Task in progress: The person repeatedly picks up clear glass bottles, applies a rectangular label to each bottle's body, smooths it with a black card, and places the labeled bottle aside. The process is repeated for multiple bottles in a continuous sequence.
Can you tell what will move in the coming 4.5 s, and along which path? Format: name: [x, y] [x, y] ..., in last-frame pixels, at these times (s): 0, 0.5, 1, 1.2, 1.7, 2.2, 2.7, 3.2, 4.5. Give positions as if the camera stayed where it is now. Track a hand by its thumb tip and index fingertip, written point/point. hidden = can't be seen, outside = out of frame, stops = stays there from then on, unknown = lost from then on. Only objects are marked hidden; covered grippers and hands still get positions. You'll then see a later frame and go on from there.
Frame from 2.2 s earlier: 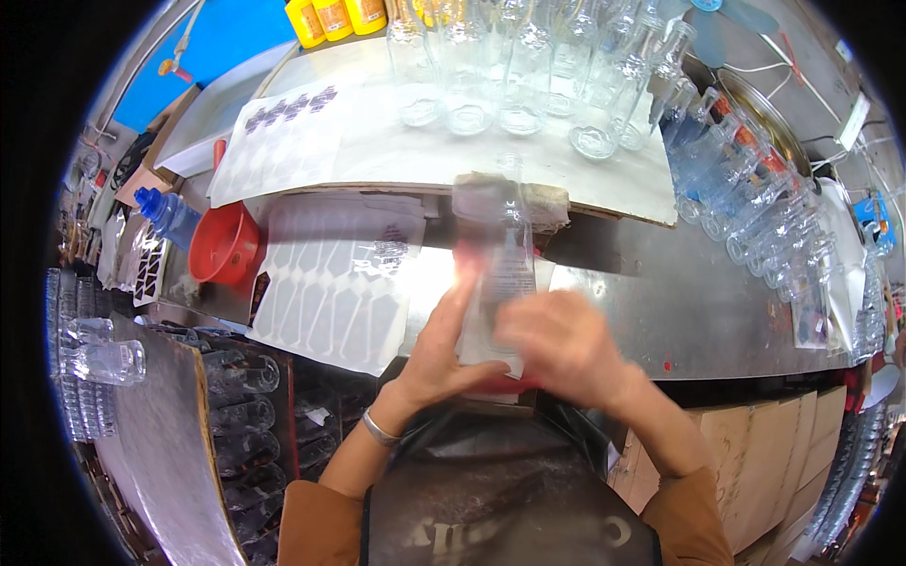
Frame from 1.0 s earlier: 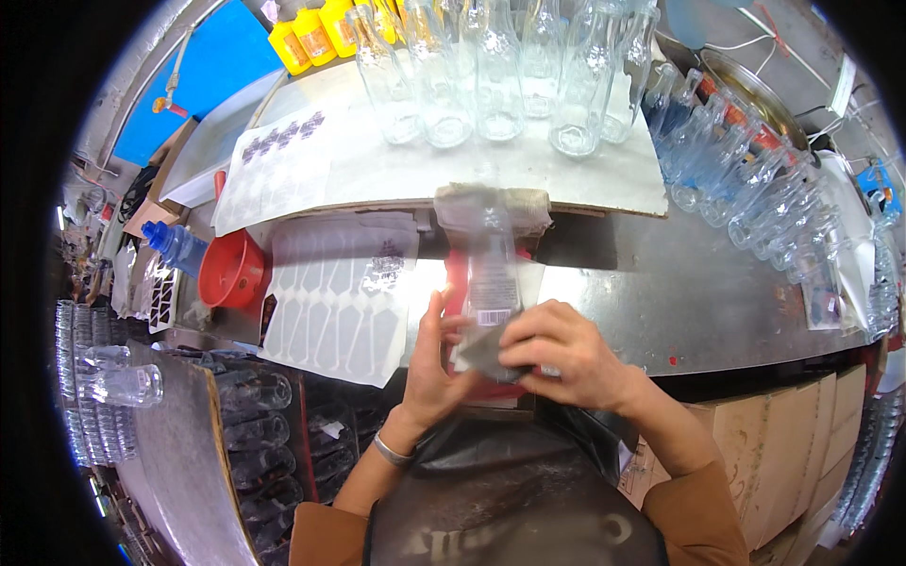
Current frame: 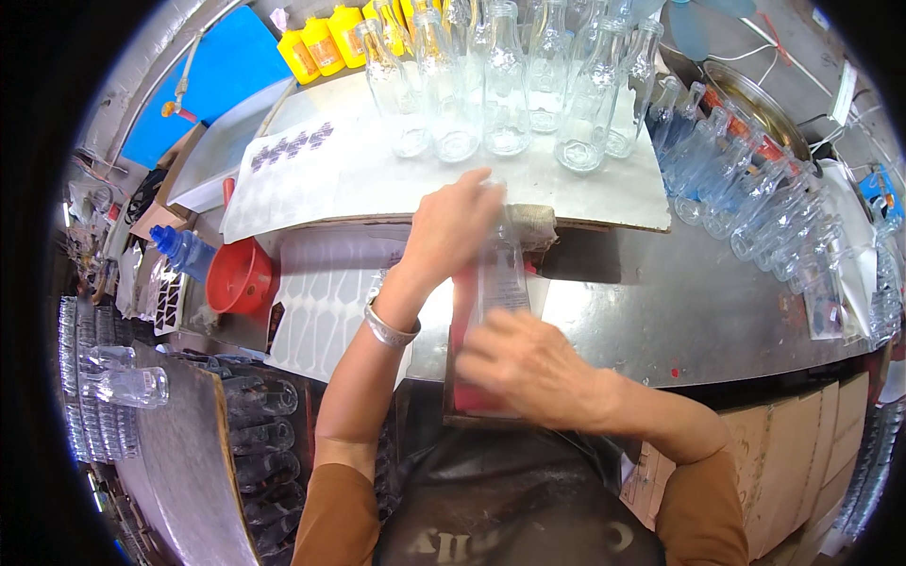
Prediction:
clear glass bottle: [500, 276] [452, 334] [122, 413] [134, 393] stops
clear glass bottle: [396, 96] [396, 96] [396, 96] [396, 96] [396, 96] [382, 102] [500, 293] [504, 304] [461, 296]
black card: [531, 369] [556, 414] [536, 378] [542, 369] [526, 351] [576, 354] [554, 397] hidden hidden
dark tie-shaped label: [276, 325] [276, 325] [276, 325] [276, 325] [276, 325] [276, 325] [276, 325] [276, 325] [293, 315]
left hand: [499, 193]/[484, 177] [406, 307]/[367, 242] [76, 357]/[65, 353] [96, 359]/[83, 359] [105, 254]/[70, 246] [399, 120]/[370, 98] [483, 297]/[490, 263] [502, 350]/[475, 289] [323, 319]/[299, 308]
right hand: [485, 345]/[475, 334] [559, 421]/[556, 406] [550, 364]/[547, 352] [555, 354]/[552, 345] [538, 343]/[535, 323] [587, 344]/[584, 325] [542, 337]/[541, 295] [525, 366]/[534, 327] outside

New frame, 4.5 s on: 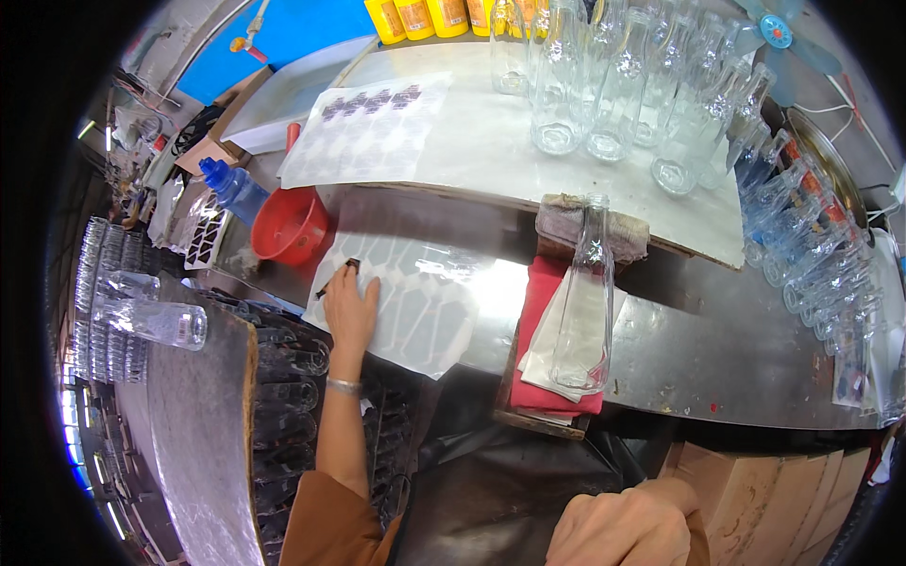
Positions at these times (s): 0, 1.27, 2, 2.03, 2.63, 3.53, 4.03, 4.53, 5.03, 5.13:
dark tie-shaped label: [344, 273] [365, 317] [363, 342] [367, 343] [595, 318] [589, 320] stops
left hand: [375, 284]/[351, 267] [399, 363]/[383, 326] [364, 350]/[364, 349] [370, 345]/[371, 344] [570, 371]/[577, 357] [578, 324]/[579, 258] [564, 345]/[555, 284] [563, 347]/[556, 284] [576, 317]/[589, 264] [577, 319]/[592, 268]
right hand: outside [584, 405]/[612, 347] [582, 393]/[609, 347] [581, 392]/[608, 348] [577, 395]/[603, 347] [588, 348]/[596, 310] stops

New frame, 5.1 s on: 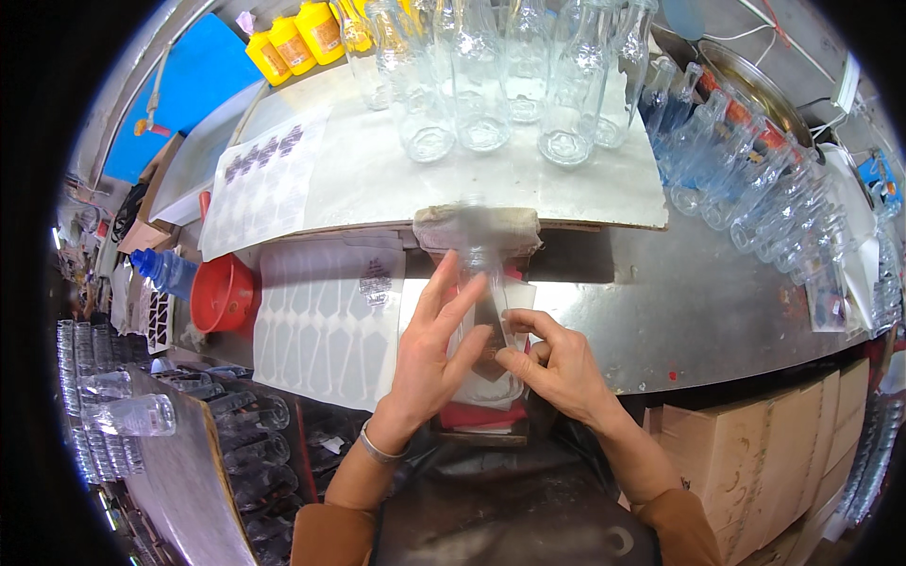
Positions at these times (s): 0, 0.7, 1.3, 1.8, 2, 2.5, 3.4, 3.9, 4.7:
black card: hidden [565, 297] [472, 232] [537, 341] [537, 338] [537, 326] [493, 259] [485, 264] [501, 257]
left hand: [481, 330]/[482, 274] [483, 332]/[474, 268] [479, 327]/[437, 254] [463, 255]/[482, 266] [461, 255]/[483, 271] [459, 251]/[492, 267] [403, 284]/[434, 275] [480, 408]/[433, 321] [488, 398]/[435, 316]
right hand: [502, 356]/[510, 316] [576, 271]/[564, 259] [516, 264]/[496, 240] [506, 272]/[503, 287] [488, 270]/[498, 289] [483, 250]/[493, 287] [517, 248]/[501, 219] [497, 292]/[482, 271] [532, 298]/[522, 273]

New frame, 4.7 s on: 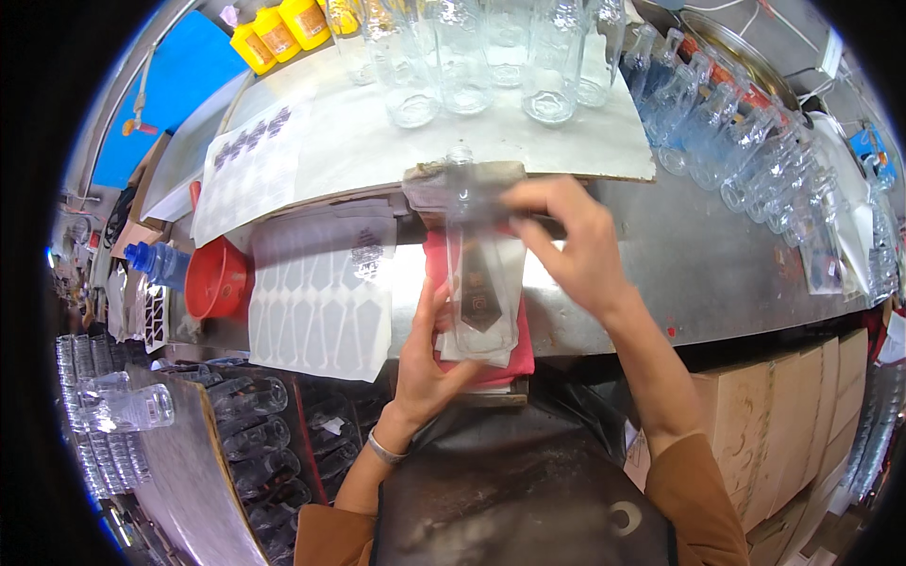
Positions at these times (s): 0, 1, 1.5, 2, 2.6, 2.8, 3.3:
clear glass bottle: [474, 266] [482, 265] [478, 270] [478, 269] [493, 256] stops
black card: [488, 209] [449, 244] [471, 373] [538, 347] hidden hidden hidden
left hand: [484, 359]/[426, 277] [488, 358]/[426, 278] [486, 365]/[423, 280] [500, 351]/[430, 272] [415, 281]/[362, 217] [299, 151]/[264, 134] [299, 167]/[275, 162]
right hand: [522, 250]/[511, 224] [484, 273]/[459, 254] [495, 328]/[476, 313] [545, 338]/[526, 328] [548, 328]/[546, 307] [563, 313]/[558, 298] [562, 320]/[557, 303]

